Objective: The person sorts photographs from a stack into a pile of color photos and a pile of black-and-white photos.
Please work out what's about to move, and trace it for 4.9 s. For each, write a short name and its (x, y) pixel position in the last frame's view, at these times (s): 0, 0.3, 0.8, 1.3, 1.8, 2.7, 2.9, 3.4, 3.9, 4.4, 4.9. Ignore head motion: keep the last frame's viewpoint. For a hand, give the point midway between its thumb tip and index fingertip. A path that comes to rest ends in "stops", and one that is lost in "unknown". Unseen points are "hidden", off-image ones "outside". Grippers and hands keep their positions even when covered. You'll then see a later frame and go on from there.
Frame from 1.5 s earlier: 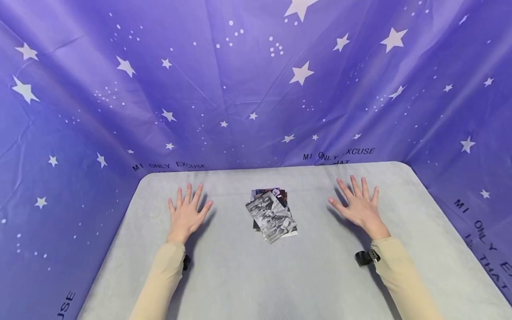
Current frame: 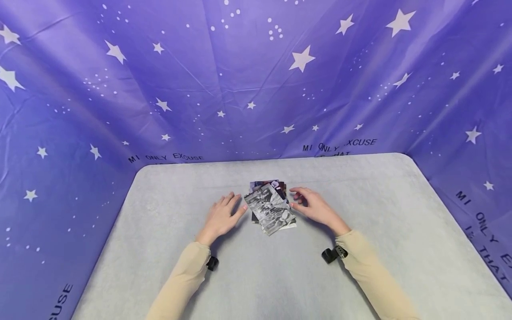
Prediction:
black-and-white group scene photo: (270, 210) (270, 210) (269, 209) (270, 208) (269, 205) (269, 201) (273, 200) (278, 199) (287, 199) (297, 200) (307, 201)
left hand: (246, 201) (252, 204) (255, 210) (257, 207) (258, 202) (258, 197) (261, 196) (267, 197) (276, 197) (286, 197) (297, 197)
right hand: (294, 198) (289, 200) (286, 200) (285, 203) (285, 203) (286, 198) (288, 197) (293, 196) (303, 195) (313, 197) (324, 198)

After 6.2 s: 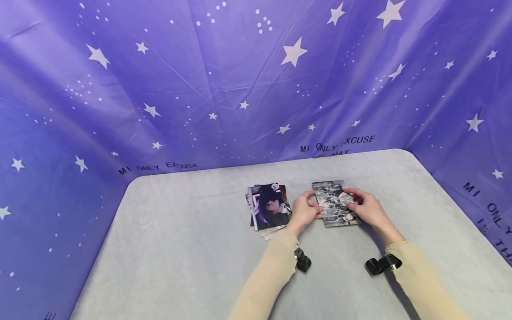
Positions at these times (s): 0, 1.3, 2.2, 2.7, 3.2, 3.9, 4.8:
left hand: (323, 200) (325, 201) (311, 199) (295, 200) (270, 199) (252, 205) (252, 209)
right hand: (351, 198) (351, 196) (351, 198) (340, 203) (326, 207) (305, 208) (293, 205)

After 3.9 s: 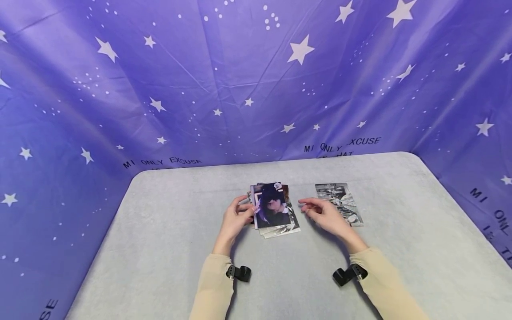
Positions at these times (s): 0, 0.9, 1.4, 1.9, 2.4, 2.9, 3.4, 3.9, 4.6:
purple portrait photo: (271, 204) (271, 204) (273, 204) (275, 206) (274, 208) (268, 208) (259, 208) (250, 210) (236, 208)
left hand: (254, 203) (254, 207) (254, 209) (254, 208) (254, 209) (252, 211) (243, 212) (233, 213) (218, 210)
right hand: (307, 208) (295, 204) (295, 205) (295, 205) (292, 207) (287, 207) (277, 207) (266, 207) (251, 204)

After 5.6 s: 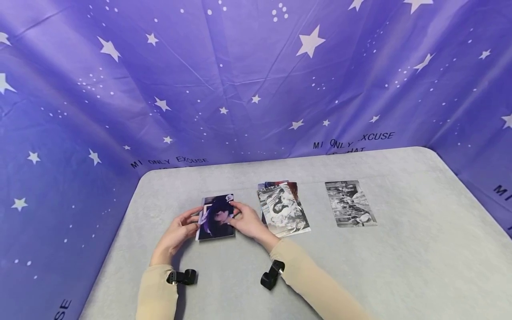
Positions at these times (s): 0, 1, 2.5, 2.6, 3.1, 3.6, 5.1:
left hand: (202, 219) (202, 217) (220, 210) (222, 210) (234, 211) (249, 212) (262, 214)
right hand: (232, 213) (230, 215) (263, 205) (266, 204) (282, 201) (295, 199) (304, 203)

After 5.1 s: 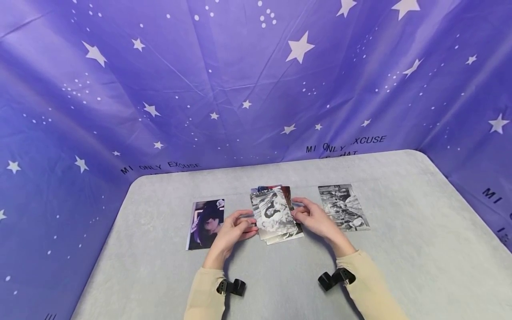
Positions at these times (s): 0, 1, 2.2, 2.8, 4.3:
black-and-white photo with dark curved figure: (274, 212) (273, 217) (284, 215) (294, 213) (334, 209)
left hand: (255, 220) (257, 221) (271, 217) (282, 214) (323, 208)
right hand: (297, 208) (294, 218) (301, 215) (313, 213) (353, 205)

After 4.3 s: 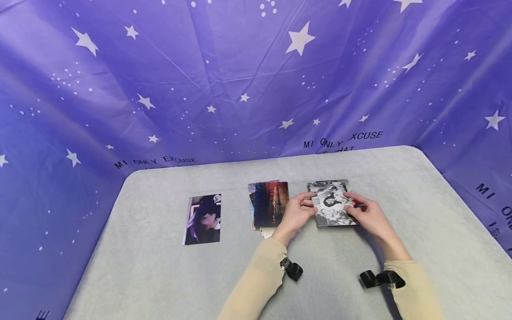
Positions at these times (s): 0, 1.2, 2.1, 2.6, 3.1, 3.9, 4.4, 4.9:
left hand: (321, 203) (329, 203) (326, 208) (316, 212) (294, 213) (264, 209) (259, 206) (260, 206)
right hand: (350, 201) (356, 200) (357, 199) (350, 201) (341, 204) (318, 205) (300, 208) (291, 208)

